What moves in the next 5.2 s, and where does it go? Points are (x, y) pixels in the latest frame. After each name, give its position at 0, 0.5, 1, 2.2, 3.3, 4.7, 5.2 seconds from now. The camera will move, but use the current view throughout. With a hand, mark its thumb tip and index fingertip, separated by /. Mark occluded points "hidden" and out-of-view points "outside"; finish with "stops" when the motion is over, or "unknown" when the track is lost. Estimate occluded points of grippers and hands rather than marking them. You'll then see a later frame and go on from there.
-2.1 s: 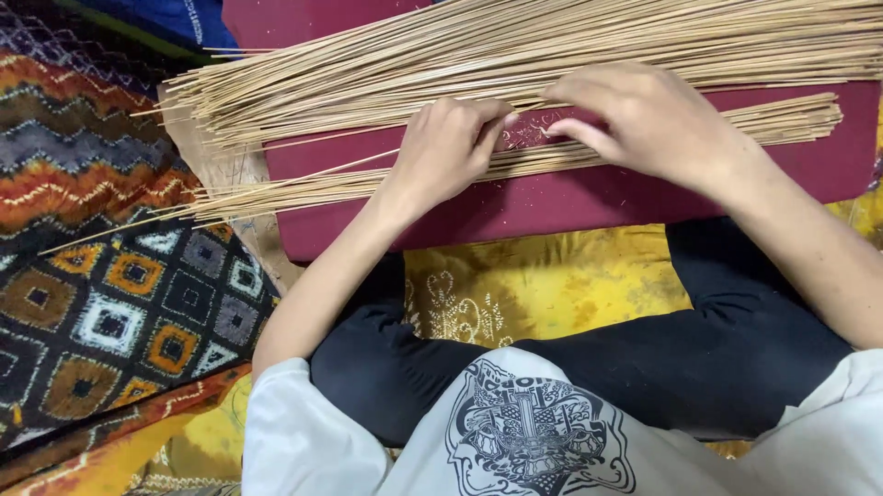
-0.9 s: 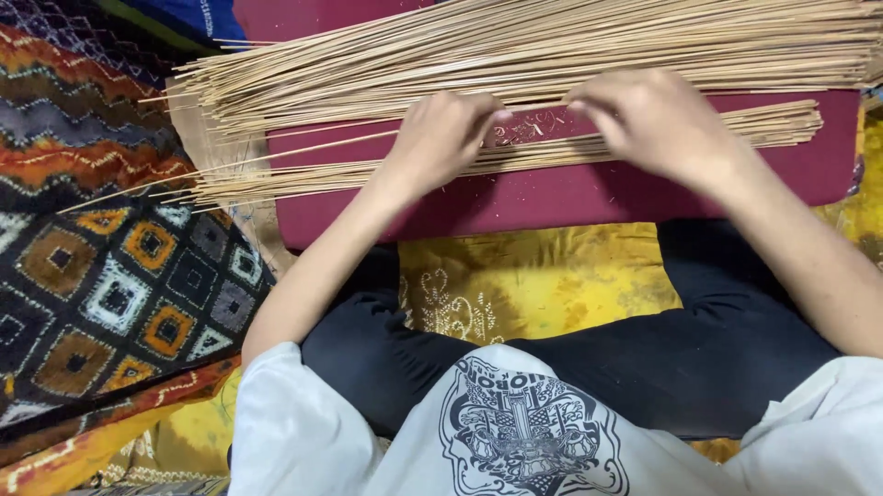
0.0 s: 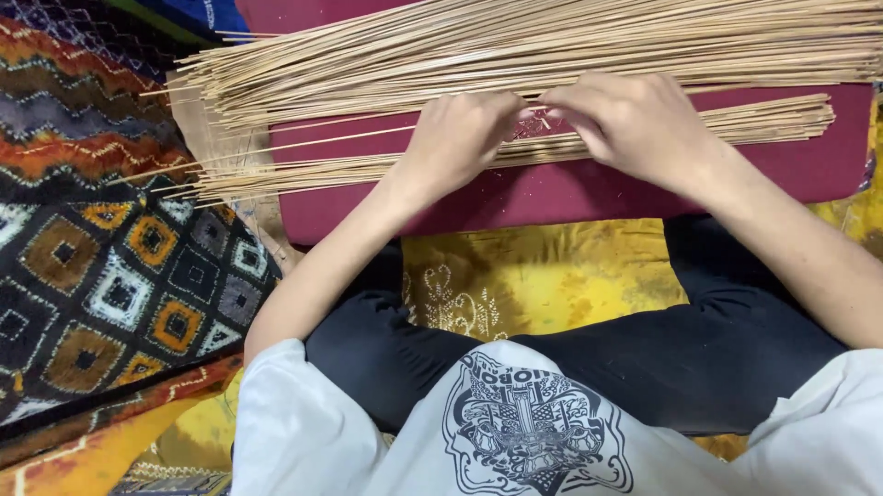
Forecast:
thin tan reed stick: (448, 123) (456, 109) (481, 105) (472, 108) (488, 109) (513, 108) (514, 115)
left hand: (516, 108)/(505, 114) (498, 93)/(489, 105) (510, 97)/(500, 101) (484, 97)/(479, 98) (486, 107)/(504, 105) (436, 127)/(475, 110) (461, 125)/(477, 119)
right hand: (575, 102)/(557, 90) (577, 83)/(566, 68) (565, 98)/(556, 97) (589, 80)/(577, 73) (556, 93)/(566, 96) (562, 110)/(546, 103) (538, 118)/(546, 113)

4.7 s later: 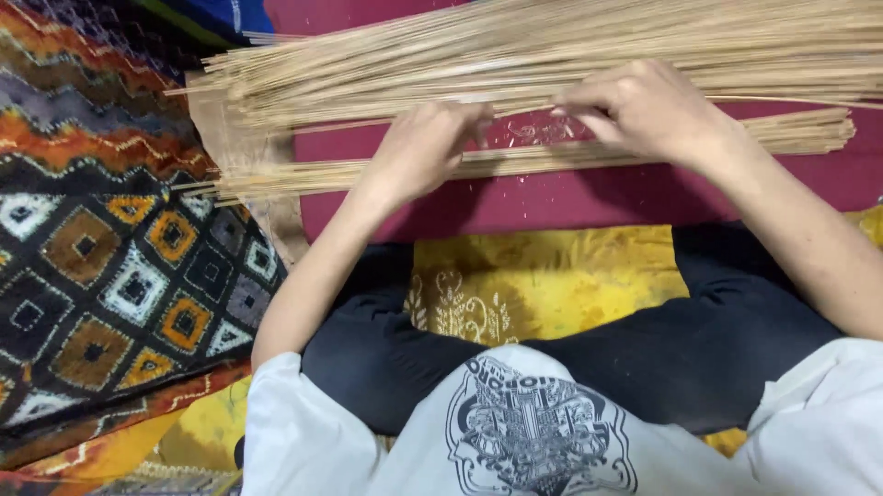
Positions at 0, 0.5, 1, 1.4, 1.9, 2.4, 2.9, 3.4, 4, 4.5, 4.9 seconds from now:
thin tan reed stick: (527, 110) (528, 117) (526, 110) (529, 109) (532, 104) (532, 104) (533, 104) (533, 109) (517, 104) (513, 102) (502, 109)
left hand: (449, 127)/(489, 112) (475, 126)/(490, 120) (486, 107)/(484, 123) (468, 115)/(471, 117) (442, 102)/(437, 113) (438, 95)/(428, 109) (456, 105)/(437, 128) (490, 115)/(483, 110) (492, 108)/(491, 105) (493, 106)/(499, 102) (478, 111)/(494, 101)
right hand: (576, 113)/(560, 106) (552, 121)/(559, 116) (543, 113)/(548, 109) (549, 112)/(543, 102) (568, 103)/(552, 93) (574, 98)/(545, 87) (559, 106)/(532, 93) (538, 103)/(537, 104) (546, 84)/(553, 90) (557, 85)/(571, 94) (552, 95)/(566, 100)

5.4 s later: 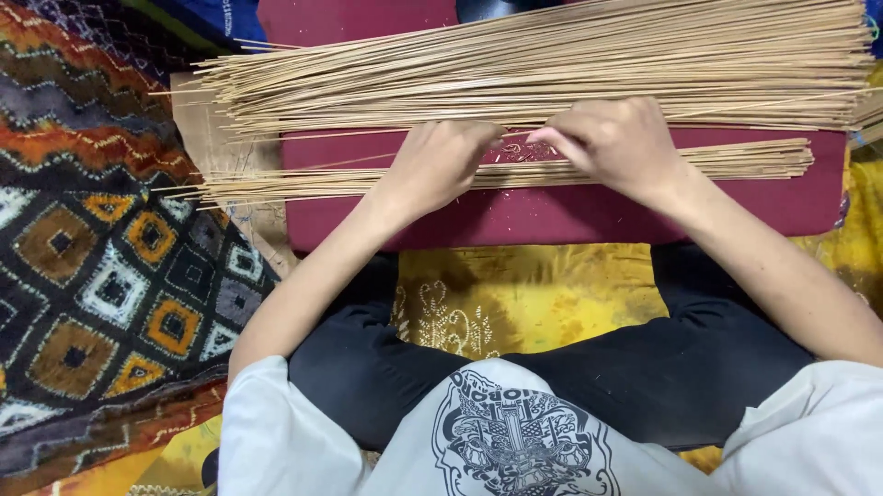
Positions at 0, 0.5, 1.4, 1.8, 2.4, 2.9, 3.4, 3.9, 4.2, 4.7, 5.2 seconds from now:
thin tan reed stick: (486, 136) (490, 136) (514, 136) (506, 138) (488, 131) (447, 138) (398, 144) (381, 163) (365, 166) (408, 157) (496, 156)
left hand: (478, 141)/(493, 146) (480, 138)/(495, 140) (496, 142)/(502, 146) (494, 143)/(502, 148) (495, 133)/(502, 141) (503, 125)/(493, 144) (500, 128)/(495, 137) (516, 139)/(513, 150) (501, 136)/(489, 148) (497, 146)/(496, 152) (471, 155)/(463, 156)
right hand: (548, 131)/(558, 133) (544, 131)/(553, 136) (549, 136)/(559, 143) (558, 132)/(570, 138) (554, 124)/(571, 128) (564, 109)/(593, 120) (575, 111)/(599, 120) (568, 119)/(591, 129) (653, 66)/(643, 64) (604, 136)/(599, 129) (615, 146)/(608, 144)

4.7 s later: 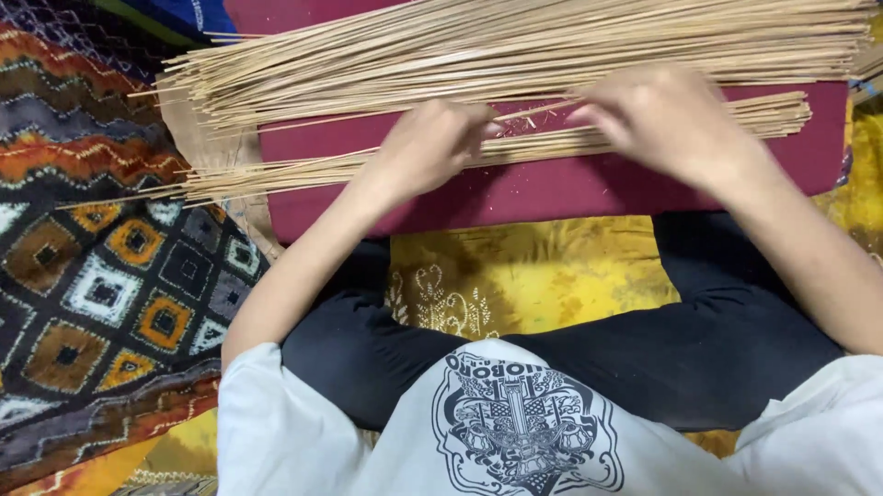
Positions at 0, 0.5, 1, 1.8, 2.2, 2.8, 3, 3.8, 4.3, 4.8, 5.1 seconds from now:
thin tan reed stick: (393, 145) (485, 138) (494, 146) (500, 143) (500, 138) hidden hidden hidden hidden hidden hidden
thin tan reed stick: hidden hidden hidden hidden hidden hidden (502, 52) (492, 73) (467, 108) (441, 128) (380, 152)
thin tan reed stick: hidden hidden hidden hidden hidden hidden (508, 26) (488, 53) stops
left hand: (485, 128)/(485, 134) (459, 139)/(451, 140) (468, 153)/(464, 142) (456, 133)/(463, 124) (477, 141)/(465, 121) (460, 65)/(453, 54) (470, 59)/(464, 42) (489, 65)/(488, 47) (504, 89)/(497, 85) (528, 102)/(526, 84) (527, 103)/(507, 113)
right hand: (597, 110)/(591, 104) (609, 120)/(603, 118) (622, 136)/(620, 125) (570, 134)/(570, 124) (558, 131)/(563, 114) (560, 34)/(571, 30) (566, 37)/(571, 35) (575, 53)/(550, 50) (567, 79)/(545, 69) (595, 81)/(566, 75) (612, 78)/(594, 75)

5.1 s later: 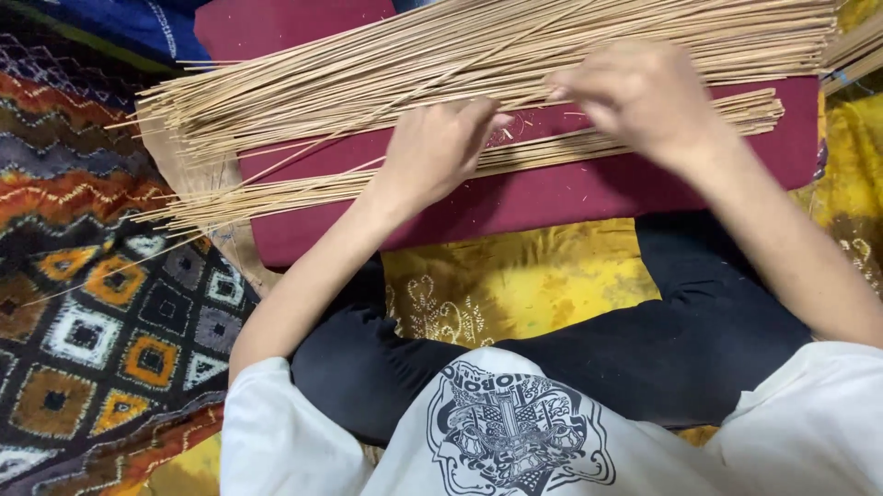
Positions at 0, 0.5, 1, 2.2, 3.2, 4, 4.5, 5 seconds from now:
thin tan reed stick: (356, 168) (343, 161) (310, 170) (322, 174) (328, 179) (334, 179) (356, 154) (389, 149)
left hand: (498, 111)/(480, 121) (480, 116)/(481, 118) (481, 114)/(477, 117) (490, 134)/(496, 130) (491, 133)/(502, 130) (495, 132)/(497, 143) (479, 116)/(482, 113) (482, 118)/(481, 123)
right hand: (581, 81)/(562, 78) (575, 88)/(565, 66) (574, 68)/(565, 61) (525, 121)/(514, 118) (531, 123)/(517, 118) (532, 121)/(517, 116) (547, 97)/(541, 94) (551, 99)/(556, 101)

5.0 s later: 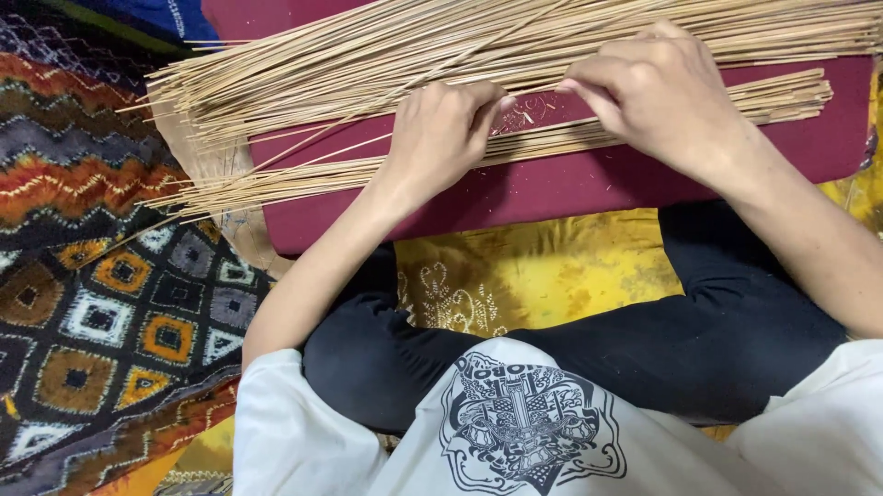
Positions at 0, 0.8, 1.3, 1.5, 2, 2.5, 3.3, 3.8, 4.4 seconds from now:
thin tan reed stick: (400, 131) (445, 121) (456, 112) (457, 108) (446, 109) (420, 112) (497, 88) (506, 86) (513, 114)
left hand: (499, 97)/(497, 103) (509, 101)/(505, 111) (491, 100)/(495, 115) (486, 105)/(496, 105) (475, 102)/(485, 100) (484, 99)/(496, 91) (487, 93)/(493, 88) (469, 100)/(482, 92) (486, 121)/(492, 125)
right hand: (574, 77)/(579, 79) (551, 96)/(545, 93) (562, 83)/(565, 83) (560, 88)/(558, 90) (571, 75)/(574, 75) (580, 74)/(579, 70) (578, 81)/(579, 76) (571, 79)/(569, 74) (530, 112)/(519, 109)

